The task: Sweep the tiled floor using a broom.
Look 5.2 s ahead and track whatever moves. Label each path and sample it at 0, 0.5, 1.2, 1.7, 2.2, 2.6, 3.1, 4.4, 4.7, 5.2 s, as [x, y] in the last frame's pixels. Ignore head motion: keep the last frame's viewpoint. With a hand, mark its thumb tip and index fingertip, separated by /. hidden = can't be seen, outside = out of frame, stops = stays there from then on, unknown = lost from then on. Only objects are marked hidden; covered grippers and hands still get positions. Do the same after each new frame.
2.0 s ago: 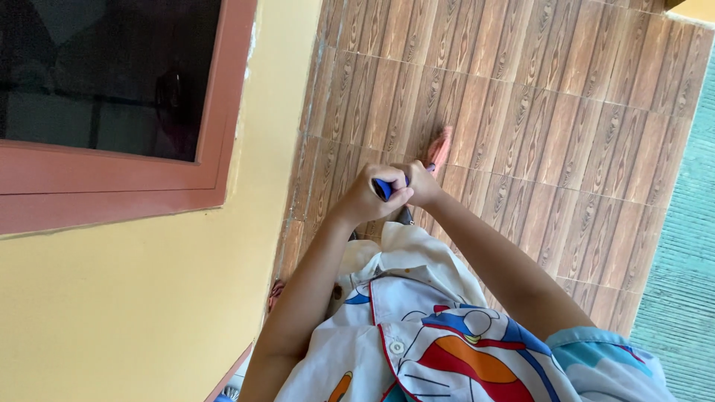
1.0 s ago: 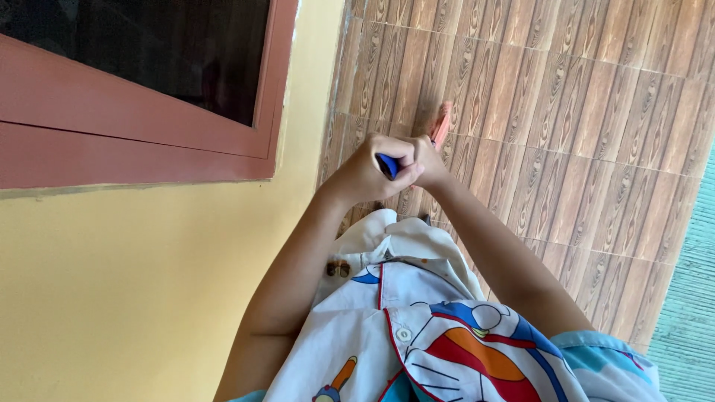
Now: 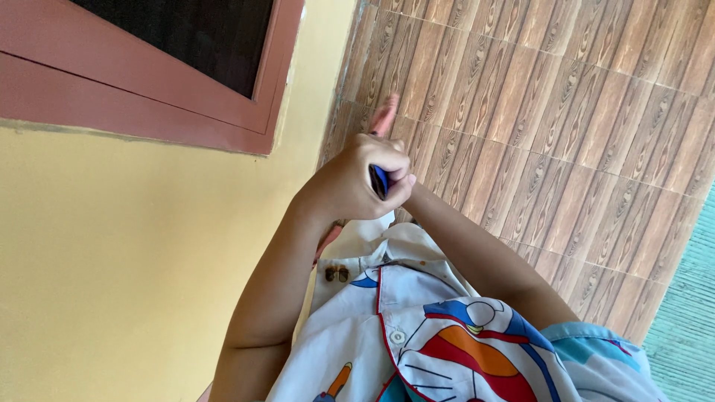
broom with pink head and blue grip: [377, 132] [472, 165] [463, 176] [418, 182] [398, 197] [321, 199] [401, 216] [373, 250] [407, 250] [322, 290]
left hand: [413, 181]/[390, 187] [473, 200]/[449, 204] [497, 225]/[475, 225] [458, 250]/[440, 252] [411, 252]/[393, 251] [373, 258]/[352, 263] [386, 266]/[362, 269] [443, 315]/[426, 318] [439, 323]/[417, 327] [393, 335]/[377, 346]
right hand: [370, 159]/[367, 156] [427, 190]/[427, 185] [434, 207]/[434, 203] [396, 204]/[393, 196] [380, 221]/[378, 215] [352, 216]/[355, 214] [371, 234]/[371, 225] [384, 254]/[382, 249] [399, 250]/[401, 252] [351, 295]/[345, 289]

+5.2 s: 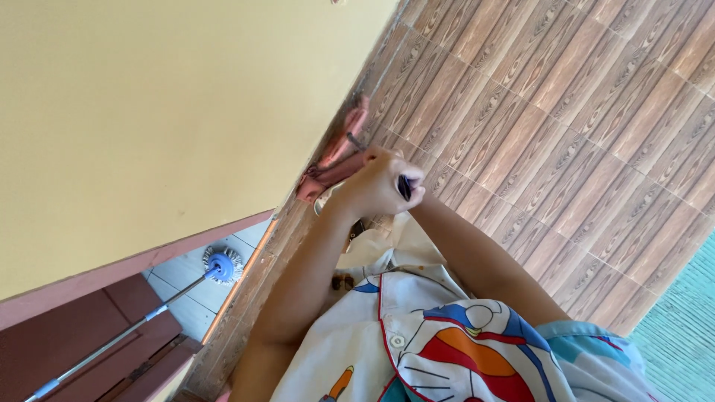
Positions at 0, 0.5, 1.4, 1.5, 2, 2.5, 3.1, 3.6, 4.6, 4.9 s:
broom with pink head and blue grip: [355, 141] [345, 151] [321, 201] [309, 211] [345, 211] [294, 220] [351, 240] [437, 292] [443, 294] [412, 236]
rust-red cloth: [326, 179] [326, 179] [326, 179] [326, 179] [362, 193] [346, 277] [396, 228] [473, 250] [485, 221] [485, 221]
cream slide sandal: [322, 203] [322, 203] [322, 203] [322, 203] [322, 203] [322, 203] [396, 227] [487, 266] [493, 252] [493, 252]
left hand: [421, 190]/[403, 195] [363, 221]/[337, 219] [361, 270]/[333, 275] [364, 269]/[341, 275] [362, 273]/[343, 278] [328, 293]/[305, 299] [345, 283]/[328, 284] [408, 322]/[388, 326] [439, 364]/[417, 364] [445, 314]/[429, 311]
right hand: [376, 169]/[370, 164] [351, 178]/[345, 173] [351, 234]/[330, 233] [338, 238]/[321, 240] [343, 232]/[344, 229] [313, 227]/[316, 228] [328, 258]/[329, 250] [386, 277]/[389, 265] [393, 288]/[399, 277] [404, 237]/[408, 230]

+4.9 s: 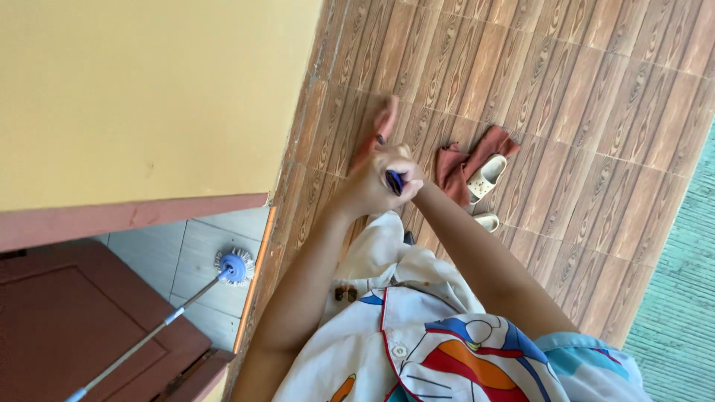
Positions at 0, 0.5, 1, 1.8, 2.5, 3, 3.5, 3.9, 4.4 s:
broom with pink head and blue grip: [380, 138] [381, 93] [433, 65] [480, 58] [412, 83] [505, 55] [475, 49] [515, 33] [505, 35]
left hand: [419, 179]/[401, 180] [390, 127]/[364, 131] [439, 97]/[416, 97] [507, 84]/[482, 82] [498, 96]/[480, 97] [545, 78]/[517, 78] [514, 84]/[492, 82] [522, 46]/[493, 48] [504, 59]/[481, 59]
right hand: [384, 162]/[386, 152] [354, 124]/[353, 127] [402, 105]/[405, 106] [443, 106]/[444, 104] [440, 97]/[439, 94] [439, 90]/[435, 90] [444, 95]/[440, 89] [460, 82]/[459, 75] [454, 79]/[451, 71]

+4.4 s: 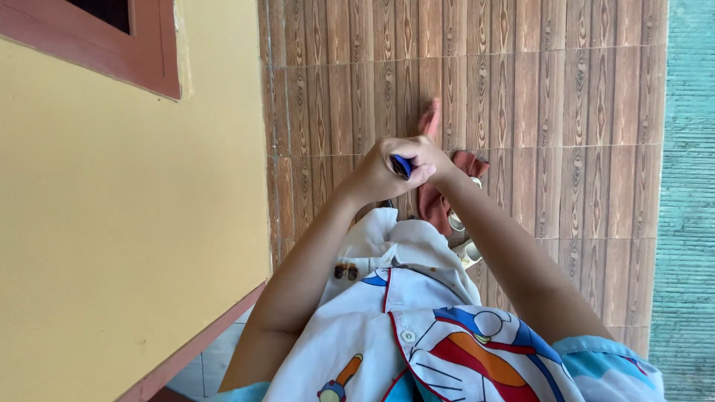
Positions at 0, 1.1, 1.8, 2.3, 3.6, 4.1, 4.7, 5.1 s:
broom with pink head and blue grip: [429, 133] [511, 210] [492, 248] [414, 260] [525, 312] [596, 321] [527, 321] [588, 321]
left hand: [432, 172]/[412, 176] [527, 268]/[503, 271] [489, 305]/[468, 309] [496, 328]/[475, 331] [636, 374]/[620, 380] [633, 399]/outside [627, 400]/outside outside
right hand: [399, 168]/[395, 161] [469, 235]/[469, 227] [449, 269]/[453, 259] [425, 273]/[428, 265] [534, 319]/[535, 315] [528, 326]/[524, 312] [529, 312]/[520, 310] [561, 315]/[567, 314]

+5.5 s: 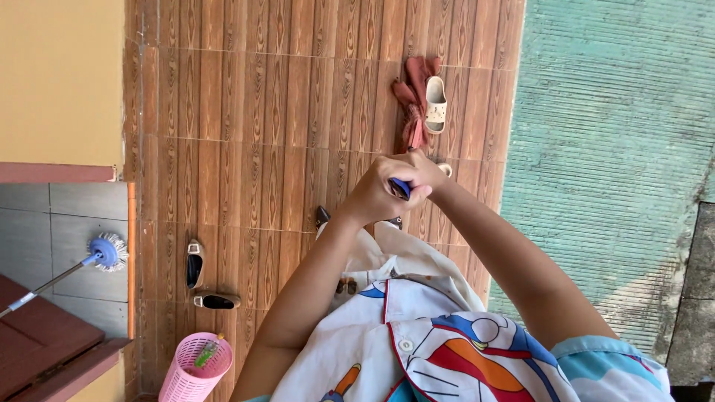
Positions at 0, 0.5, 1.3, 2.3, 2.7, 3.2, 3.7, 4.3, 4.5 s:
broom with pink head and blue grip: [411, 145] [420, 140] [413, 102] [411, 75] [498, 74] [582, 97] [565, 82] [590, 81] [535, 86]
rust-red cloth: [414, 95] [462, 98] [462, 98] [462, 98] [484, 102] [518, 115] [525, 108] stops
cream slide sandal: [435, 105] [481, 85] [481, 85] [481, 85] [492, 84] [533, 93] [540, 103] stops
left hand: [427, 189]/[413, 192] [415, 175]/[398, 187] [411, 132]/[396, 141] [476, 95]/[451, 108] [551, 91]/[530, 103] [605, 116]/[585, 125] [661, 98]/[630, 111] [633, 83]/[612, 98] [667, 99]/[637, 109]
right hand: [391, 188]/[388, 182] [379, 175]/[379, 167] [378, 150]/[375, 141] [440, 95]/[434, 107] [474, 110]/[477, 114] [528, 139]/[527, 129] [510, 121]/[515, 119] [518, 122]/[518, 118] [546, 98]/[534, 102]

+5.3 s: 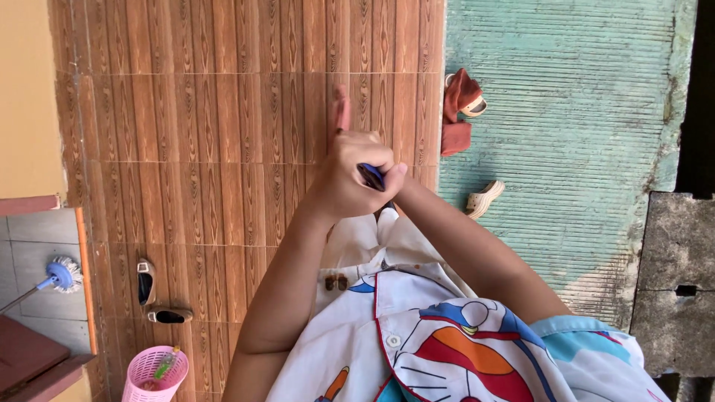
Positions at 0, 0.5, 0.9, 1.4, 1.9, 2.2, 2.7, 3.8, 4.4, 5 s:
broom with pink head and blue grip: [341, 127] [364, 131] [213, 128] [248, 102] [145, 57] [218, 41] [196, 9] outside outside outside
left hand: [402, 165]/[380, 176] [353, 161]/[337, 174] [247, 156]/[232, 167] [254, 133]/[241, 144] [183, 90]/[163, 97] [227, 79]/[210, 86] [177, 7]/[161, 25] outside outside outside
right hand: [341, 139]/[335, 128] [337, 168]/[330, 160] [248, 153]/[249, 156] [254, 148]/[250, 143] [185, 100]/[184, 91] [231, 95]/[231, 91] [228, 56]/[227, 54] [133, 18]/outside outside [234, 22]/[228, 13]

